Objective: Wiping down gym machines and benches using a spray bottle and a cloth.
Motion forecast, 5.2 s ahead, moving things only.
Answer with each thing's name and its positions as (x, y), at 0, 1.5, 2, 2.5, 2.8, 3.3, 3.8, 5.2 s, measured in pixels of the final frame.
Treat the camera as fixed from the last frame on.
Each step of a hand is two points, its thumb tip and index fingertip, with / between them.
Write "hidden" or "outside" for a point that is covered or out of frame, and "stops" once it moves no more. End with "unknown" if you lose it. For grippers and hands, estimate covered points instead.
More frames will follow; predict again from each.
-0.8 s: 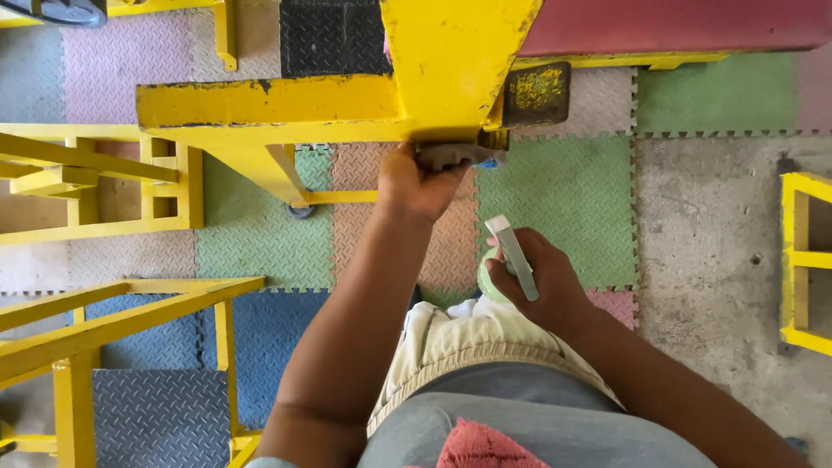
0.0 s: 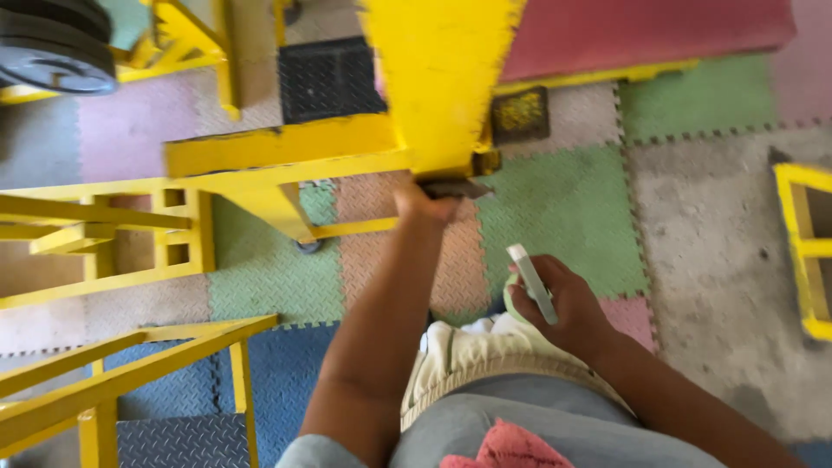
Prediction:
gray-brown cleaning cloth: (455, 190) (335, 102) (473, 195) (654, 233) (756, 231) outside outside outside
pale green spray bottle: (528, 287) (447, 288) (519, 322) (676, 337) (783, 327) outside outside outside
left hand: (408, 156)/(427, 137) (373, 137)/(360, 92) (457, 215)/(455, 187) (642, 235)/(631, 223) (745, 223)/(739, 220) outside outside outside
right hand: (514, 292)/(517, 272) (439, 275)/(444, 235) (514, 306)/(528, 269) (665, 326)/(691, 280) (769, 315)/(796, 272) outside outside outside

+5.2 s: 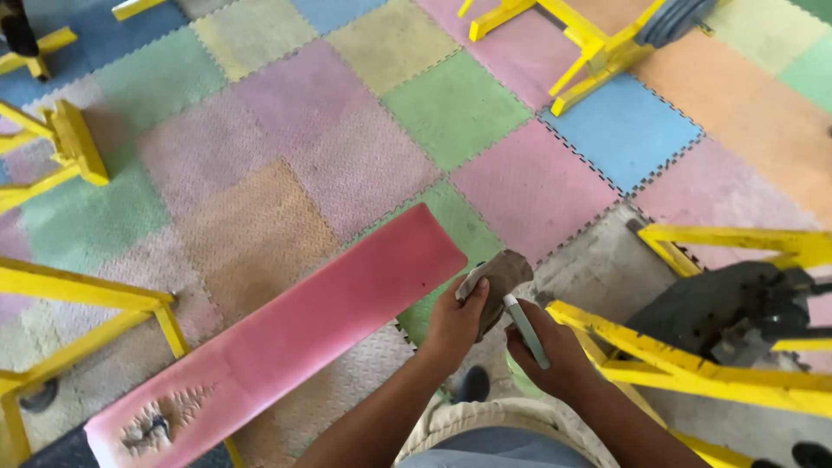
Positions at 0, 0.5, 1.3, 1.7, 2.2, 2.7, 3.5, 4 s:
gray-brown cleaning cloth: (498, 281) (474, 219) (405, 116) (377, 98) (410, 47) (403, 15) outside outside
pale green spray bottle: (525, 344) (500, 267) (433, 154) (411, 116) (443, 61) (438, 38) (377, 8) outside
left hand: (484, 281)/(492, 284) (462, 217)/(466, 227) (393, 117)/(401, 117) (365, 102)/(372, 107) (404, 53)/(408, 53) (399, 21)/(402, 22) outside outside
right hand: (511, 339)/(512, 304) (489, 261)/(488, 230) (423, 154)/(420, 127) (403, 118)/(392, 101) (440, 65)/(426, 49) (442, 40)/(426, 27) (373, 11)/(357, 1) (344, 10)/(329, 4)

